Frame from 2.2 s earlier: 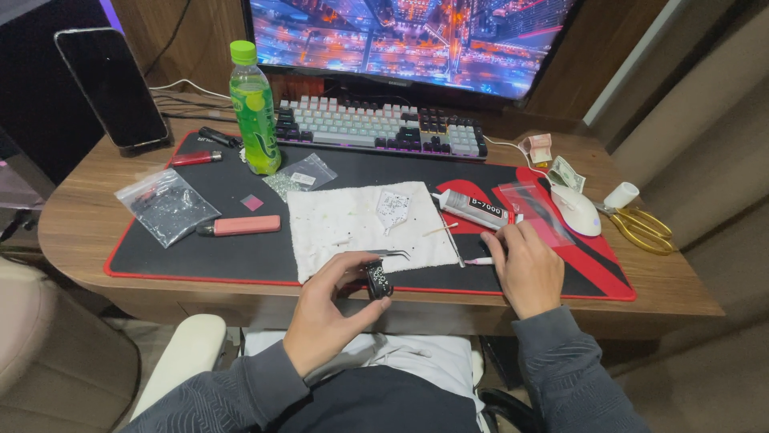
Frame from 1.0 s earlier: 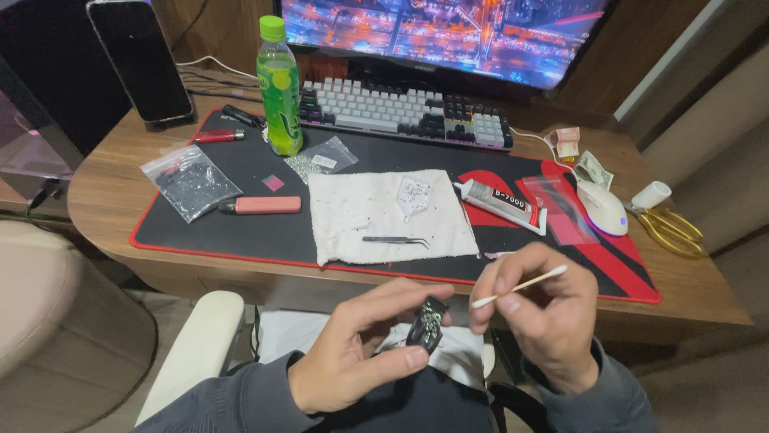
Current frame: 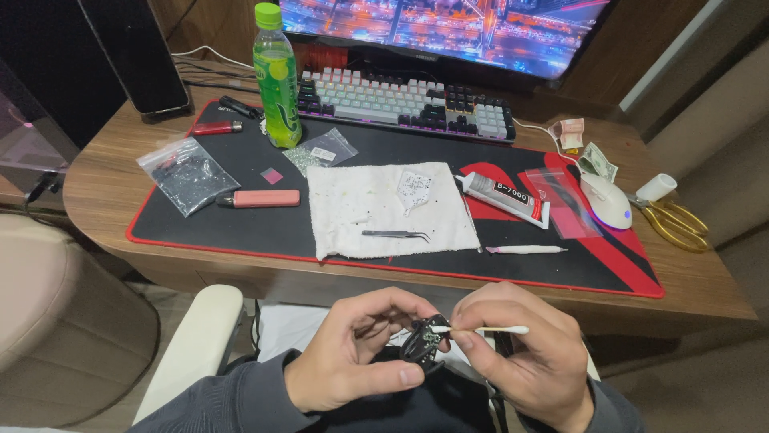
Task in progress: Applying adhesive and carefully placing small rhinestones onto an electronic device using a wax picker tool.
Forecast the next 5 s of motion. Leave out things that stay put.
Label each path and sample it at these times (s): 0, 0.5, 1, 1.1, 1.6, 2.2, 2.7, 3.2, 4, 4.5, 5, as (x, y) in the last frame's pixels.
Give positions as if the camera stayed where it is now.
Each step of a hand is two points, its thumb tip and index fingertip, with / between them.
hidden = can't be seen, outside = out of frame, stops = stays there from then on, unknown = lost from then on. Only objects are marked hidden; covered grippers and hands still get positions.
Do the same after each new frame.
small black rhinestone-decorated device: (425, 343) (426, 340) (424, 340) (424, 340) (427, 340) (427, 346) (426, 337) (426, 330) (426, 331) (425, 316) (325, 223)
cotton swab: (479, 330) (475, 321) (476, 327) (475, 327) (490, 325) (466, 328) (480, 330) (494, 314) (466, 322) (490, 292) (404, 206)
left hand: (420, 374)/(434, 318) (422, 370)/(431, 316) (420, 368)/(432, 316) (421, 369)/(432, 316) (425, 370)/(434, 317) (427, 377)/(436, 320) (427, 368)/(434, 315) (426, 360)/(431, 311) (430, 364)/(434, 311) (432, 351)/(433, 293) (335, 248)/(318, 204)
right hand: (460, 330)/(460, 327) (455, 317)/(456, 312) (457, 326)/(456, 323) (457, 327)/(455, 325) (468, 326)/(470, 316) (451, 332)/(447, 327) (464, 329)/(460, 321) (472, 305)/(474, 301) (450, 320)/(452, 316) (474, 290)/(473, 292) (385, 214)/(387, 210)

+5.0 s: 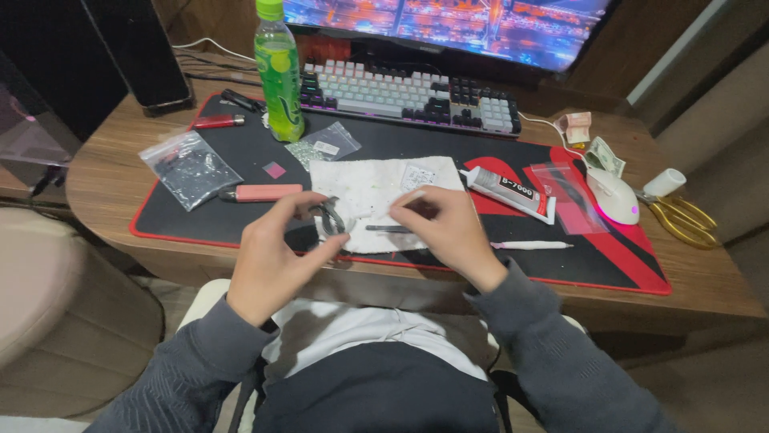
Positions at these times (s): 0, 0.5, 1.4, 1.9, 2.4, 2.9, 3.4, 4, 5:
small black rhinestone-decorated device: (329, 219) (311, 216) (371, 255) (373, 253) (369, 241) (358, 246) (369, 237) (358, 248) (355, 258)
cotton swab: (410, 202) (357, 207) (470, 191) (464, 197) stops
left hand: (340, 245)/(322, 200) (325, 235)/(301, 206) (381, 278)/(367, 236) (388, 283)/(360, 239) (341, 253)/(350, 235) (336, 246)/(341, 235) (329, 234)/(329, 243) (336, 246)/(336, 244) (336, 256)/(328, 252)
right hand: (389, 210)/(392, 206) (352, 225)/(359, 228) (458, 199)/(474, 215) (393, 260)/(375, 247) (365, 259)/(364, 239) (363, 267)/(365, 231) (366, 251)/(367, 220) (355, 269)/(363, 225) (348, 283)/(359, 232)

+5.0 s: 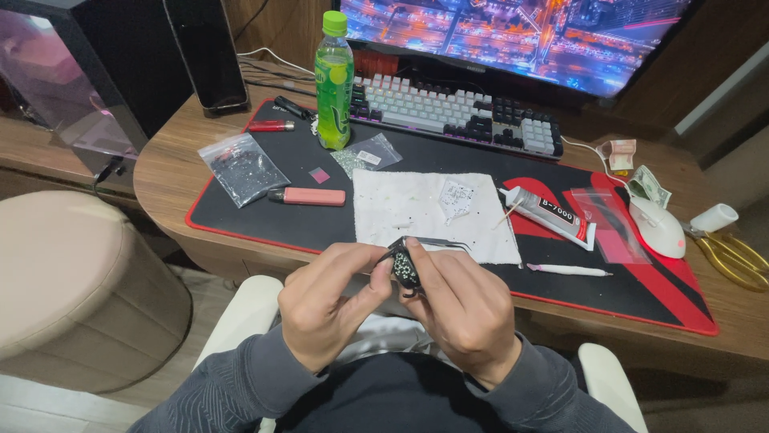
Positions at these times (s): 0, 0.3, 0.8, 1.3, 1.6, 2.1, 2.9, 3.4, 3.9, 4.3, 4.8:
small black rhinestone-decorated device: (405, 266) (406, 268) (406, 271) (406, 270) (412, 266) (415, 252) (413, 251) (410, 255) (422, 238) (419, 243) (417, 246)
left hand: (386, 262)/(379, 257) (385, 264)/(380, 259) (384, 263)/(383, 258) (384, 262)/(386, 260) (382, 262)/(392, 253) (349, 217)/(349, 200) (391, 245)/(394, 241) (390, 250)/(393, 242) (382, 235)/(373, 241) (388, 244)/(401, 238) (389, 254)/(393, 244)
right hand: (397, 289)/(411, 241) (403, 289)/(413, 242) (399, 291)/(414, 244) (399, 282)/(414, 246) (398, 276)/(409, 246) (404, 261)/(415, 241) (408, 259)/(416, 233) (400, 280)/(421, 233) (414, 247)/(425, 251) (411, 253)/(420, 266) (412, 254)/(413, 242)

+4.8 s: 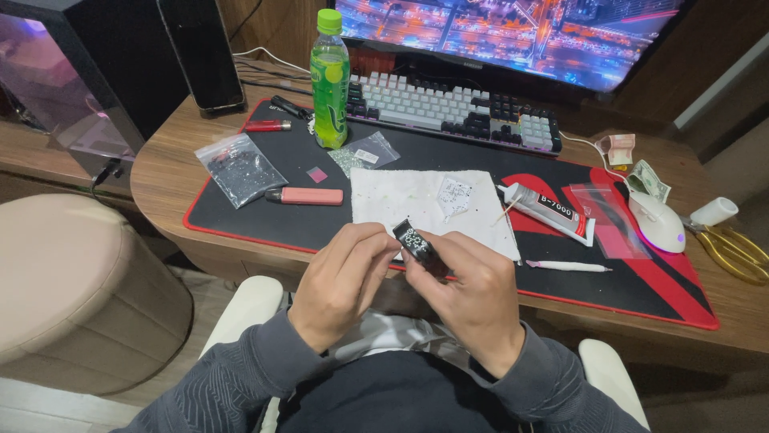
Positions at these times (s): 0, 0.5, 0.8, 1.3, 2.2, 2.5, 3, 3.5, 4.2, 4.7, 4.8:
small black rhinestone-decorated device: (415, 243) (423, 231) (418, 236) (404, 247) (495, 234) (576, 240) (537, 206) (521, 203) (498, 197) (483, 230) (469, 246)
left hand: (387, 252)/(391, 242) (374, 222)/(368, 230) (390, 228)/(395, 208) (390, 235)/(396, 231) (489, 290)/(486, 197) (576, 268)/(602, 190) (505, 216)/(540, 170) (494, 213)/(527, 171) (491, 226)/(497, 147) (485, 267)/(483, 200) (475, 281)/(474, 218)
right hand: (410, 251)/(411, 239) (414, 240)/(422, 234) (408, 244)/(416, 230) (406, 256)/(412, 234) (467, 241)/(505, 214) (529, 235)/(588, 217) (528, 229)/(547, 193) (513, 211)/(532, 192) (490, 221)/(503, 192) (510, 241)/(491, 229) (499, 234)/(487, 229)

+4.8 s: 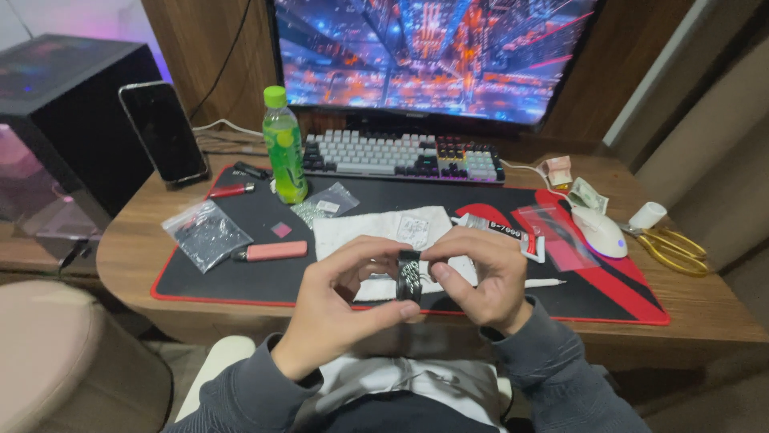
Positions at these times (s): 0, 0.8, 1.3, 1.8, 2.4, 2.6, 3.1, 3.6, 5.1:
small black rhinestone-decorated device: (408, 277) (384, 303) (384, 308) (390, 315) (386, 313) (384, 312) (387, 318) (388, 317) (386, 303)
left hand: (416, 308)/(408, 251) (365, 318)/(384, 291) (371, 330)/(385, 289) (386, 341)/(390, 289) (382, 340)/(386, 289) (379, 336)/(385, 288) (372, 343)/(389, 290) (383, 346)/(389, 286) (388, 325)/(381, 278)
right hand: (433, 263)/(424, 260) (396, 315)/(388, 285) (406, 294)/(394, 288) (399, 297)/(404, 300) (392, 295)/(399, 301) (390, 293)/(399, 299) (402, 282)/(404, 302) (401, 286)/(400, 297) (392, 289)/(381, 277)

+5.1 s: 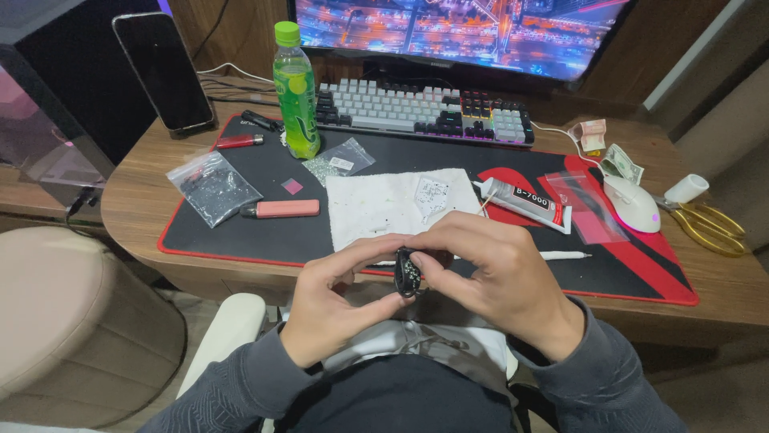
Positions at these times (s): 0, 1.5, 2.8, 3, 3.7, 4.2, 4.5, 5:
small black rhinestone-decorated device: (407, 273) (408, 280) (414, 322) (414, 322) (415, 322) (416, 322) (415, 314) (411, 296)
curved metal tweezers: hidden (495, 188) (505, 300) (500, 298) (495, 299) (490, 300) (517, 276) (489, 273)
left hand: (406, 295)/(402, 245) (417, 315)/(414, 247) (419, 365)/(415, 282) (421, 365)/(416, 283) (422, 364)/(417, 282) (423, 365)/(416, 284) (420, 359)/(414, 271) (418, 338)/(403, 263)
right hand: (415, 258)/(403, 245) (452, 221)/(449, 188) (445, 309)/(433, 305) (443, 307)/(433, 307) (443, 305)/(432, 306) (442, 309)/(430, 307) (465, 295)/(447, 291) (439, 276)/(436, 270)

